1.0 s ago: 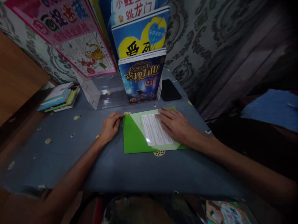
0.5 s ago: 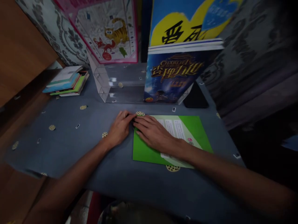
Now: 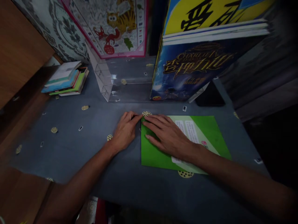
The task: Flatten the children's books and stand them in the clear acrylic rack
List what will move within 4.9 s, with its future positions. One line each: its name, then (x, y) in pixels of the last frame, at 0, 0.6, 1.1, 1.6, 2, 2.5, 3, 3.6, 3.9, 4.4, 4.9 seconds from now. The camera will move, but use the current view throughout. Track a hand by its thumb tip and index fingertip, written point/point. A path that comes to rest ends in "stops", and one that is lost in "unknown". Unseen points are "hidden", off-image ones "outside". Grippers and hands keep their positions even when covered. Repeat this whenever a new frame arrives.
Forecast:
left hand: (133, 122)/(146, 115) (134, 124)/(144, 118) (133, 122)/(144, 118) (134, 122)/(145, 117) (136, 122)/(144, 117) (142, 126)/(144, 115) (140, 156)/(143, 122) (140, 158)/(142, 121) (141, 157)/(141, 123) (200, 129)/(198, 129) (214, 135)/(220, 133)
right hand: (146, 133)/(140, 124) (146, 134)/(141, 122) (185, 134)/(177, 125) (202, 131)/(191, 121) (158, 176)/(146, 169) (147, 166)/(136, 163) (151, 167)/(145, 168) (148, 141)/(140, 131) (180, 135)/(170, 123) (225, 137)/(213, 117) (231, 139)/(221, 116)

